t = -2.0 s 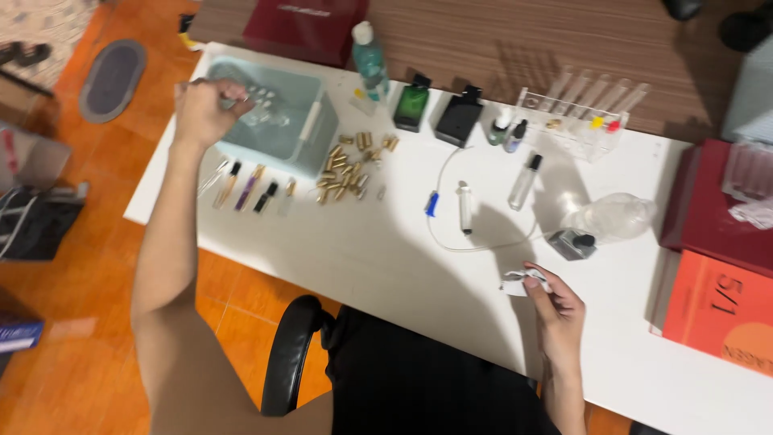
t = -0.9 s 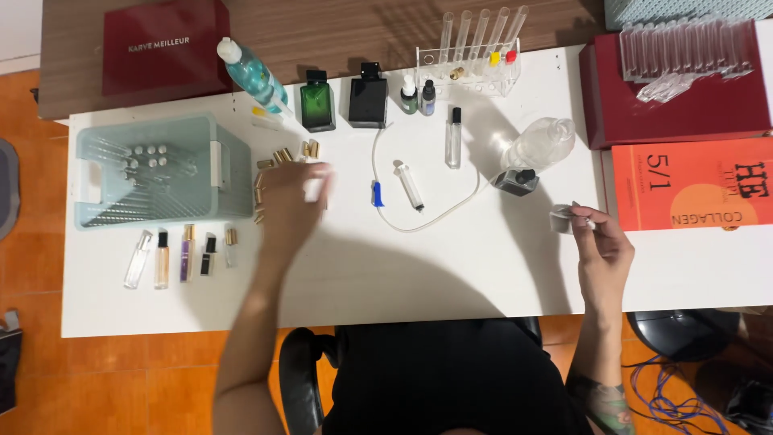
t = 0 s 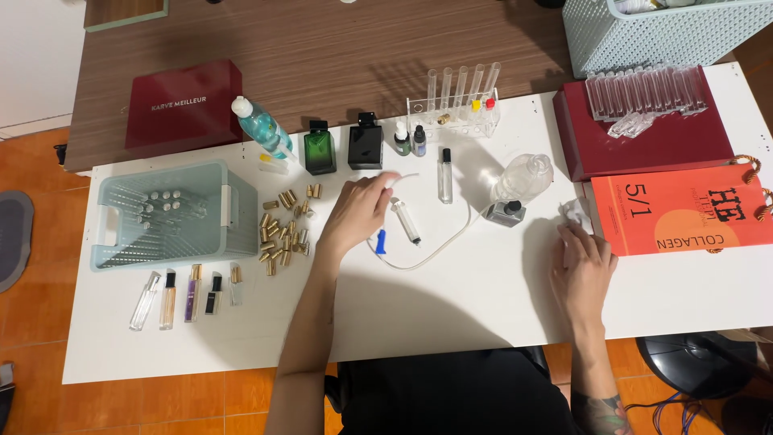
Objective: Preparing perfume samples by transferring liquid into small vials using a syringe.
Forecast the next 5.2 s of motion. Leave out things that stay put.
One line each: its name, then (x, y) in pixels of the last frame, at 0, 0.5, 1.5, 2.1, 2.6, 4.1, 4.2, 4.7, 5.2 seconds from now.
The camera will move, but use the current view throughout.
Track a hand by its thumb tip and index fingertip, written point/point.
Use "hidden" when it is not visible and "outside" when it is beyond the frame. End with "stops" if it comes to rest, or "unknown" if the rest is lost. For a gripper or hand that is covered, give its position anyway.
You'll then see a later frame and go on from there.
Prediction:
clear plastic syringe: (406, 221) (405, 239) (457, 182) (458, 202) (457, 211) (456, 215) (456, 214) (454, 219) (459, 211)
thin clear tube with blue clamp: (380, 242) (368, 261) (357, 241) (378, 232) (386, 225) stops
crumpled white tissue: (575, 215) (558, 234) stops
left hand: (387, 188)/(391, 169) (387, 217)/(399, 207) (373, 216)/(380, 205) (395, 211)/(392, 201) (401, 211)/(396, 199) (395, 205)/(393, 194) (395, 205)/(395, 193) stops
right hand: (560, 244)/(561, 228) (439, 254)/(406, 239) (449, 197)/(439, 171) (442, 217)/(443, 187) (445, 223)/(447, 196) (444, 225)/(445, 200) (443, 224)/(444, 199) (441, 231)/(445, 207) (446, 222)/(447, 198)

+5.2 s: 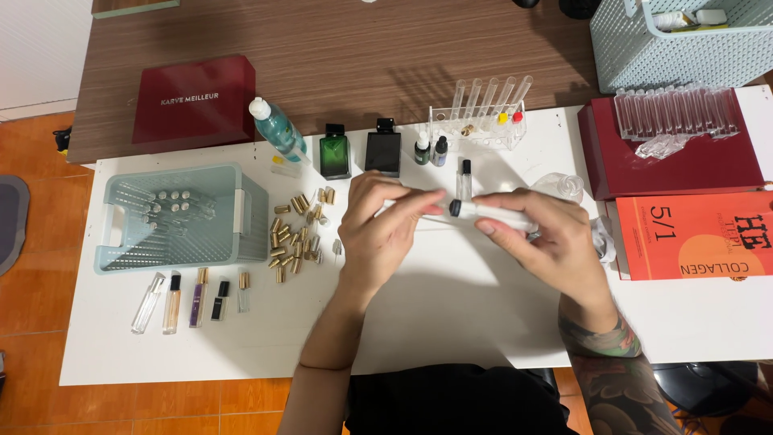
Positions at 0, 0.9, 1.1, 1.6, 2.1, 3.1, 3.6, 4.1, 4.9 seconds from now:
clear plastic syringe: (493, 215) (492, 223) (506, 224) (634, 198) (656, 202) (471, 219) (448, 212) (433, 220) (434, 230)
thin clear tube with blue clamp: (425, 225) (427, 219) (410, 221) (452, 185) (453, 188) (374, 215) (374, 189) (382, 188) (381, 186)
left hand: (433, 201)/(442, 195) (418, 197)/(433, 201) (435, 209)/(440, 201) (444, 178)/(458, 190) (452, 198)/(470, 185) (432, 208)/(468, 192) (406, 196)/(447, 198) (395, 182)/(427, 198) (385, 175)/(418, 193)
right hand: (483, 226)/(486, 201) (479, 234)/(487, 209) (492, 233)/(499, 206) (621, 197)/(634, 184) (636, 200)/(653, 184) (473, 239)/(494, 187) (470, 244)/(476, 236) (457, 256)/(465, 253) (462, 278)/(471, 276)

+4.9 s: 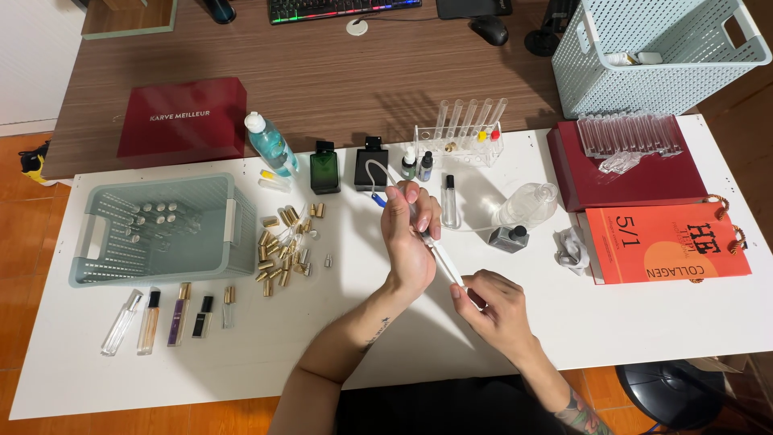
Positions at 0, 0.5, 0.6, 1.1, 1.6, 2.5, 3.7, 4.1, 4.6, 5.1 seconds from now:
clear plastic syringe: (429, 242) (432, 242) (432, 242) (440, 231) (437, 219) (541, 177) (563, 195) (560, 197) (554, 198) (552, 216)
thin clear tube with blue clamp: (379, 201) (381, 200) (381, 199) (376, 206) (378, 211) (438, 303) (458, 261) stops
left hand: (386, 188)/(415, 206) (389, 189)/(417, 206) (390, 189)/(418, 205) (382, 183)/(418, 191) (378, 180)/(415, 180) (462, 217)/(464, 216) (471, 228)/(468, 222) (471, 231)/(467, 223) (470, 230)/(467, 225) (466, 235)/(468, 236)
right hand: (453, 289)/(462, 287) (460, 288)/(466, 287) (460, 287)/(467, 286) (473, 274)/(483, 274) (444, 263)/(458, 225) (583, 171)/(536, 169) (655, 172)/(580, 227) (642, 173)/(580, 227) (614, 169)/(577, 223) (612, 190)/(572, 236)

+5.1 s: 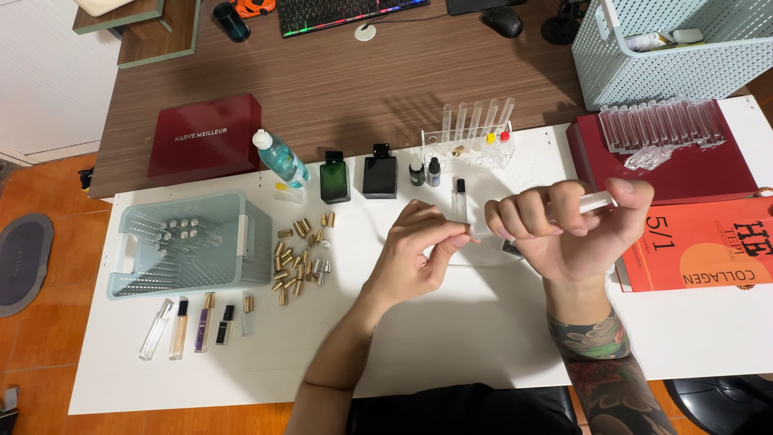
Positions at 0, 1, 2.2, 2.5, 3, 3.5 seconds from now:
clear plastic syringe: (556, 211) (489, 263) (454, 278) (448, 276) (456, 270) (460, 270)
thin clear tube with blue clamp: (457, 263) (437, 288) (420, 256) (415, 251) (426, 258) (428, 260)
left hand: (465, 235)/(467, 235) (396, 201)/(412, 208) (413, 252)/(412, 227) (407, 245)/(409, 235) (421, 254)/(422, 244) (419, 254)/(424, 249)
right hand: (620, 182)/(579, 232) (449, 286)/(453, 243) (455, 280)/(436, 265) (432, 285)/(428, 259) (433, 274)/(426, 254) (438, 274)/(430, 261)

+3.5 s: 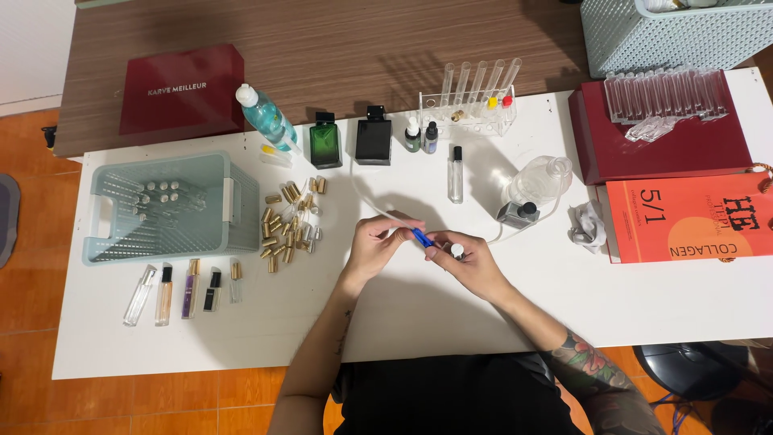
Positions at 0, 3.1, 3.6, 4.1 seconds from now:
clear plastic syringe: (454, 249) (428, 251) (549, 282) (766, 144)
thin clear tube with blue clamp: (422, 238) (396, 241) stops
right hand: (431, 253)/(423, 239) (413, 254)/(414, 250) (523, 285)/(513, 267) (731, 124)/(720, 122)

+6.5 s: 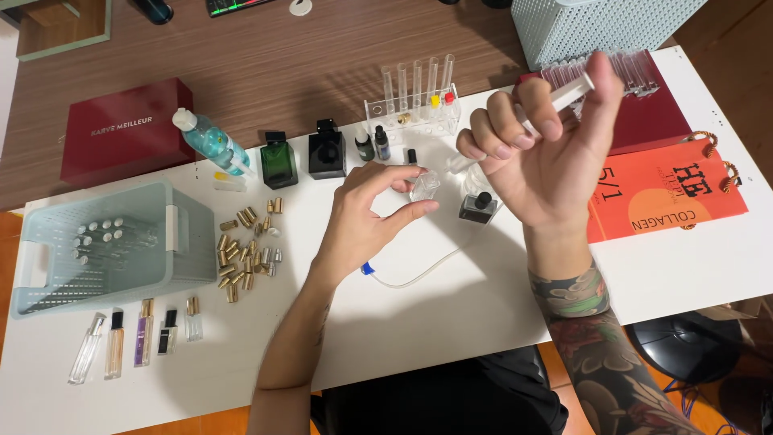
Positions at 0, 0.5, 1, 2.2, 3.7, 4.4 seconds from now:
clear plastic syringe: (529, 123) (507, 127) (499, 137) (552, 101) (587, 98) (520, 152)
left hand: (434, 209)/(422, 173) (436, 210)/(425, 176) (438, 213)/(425, 179) (425, 205)/(413, 170) (421, 212)/(406, 177) (426, 220)/(415, 186)
right hand: (612, 62)/(555, 139) (574, 63)/(542, 145) (550, 75)/(539, 149) (602, 62)/(577, 118) (595, 87)/(637, 51) (547, 156)/(567, 111)

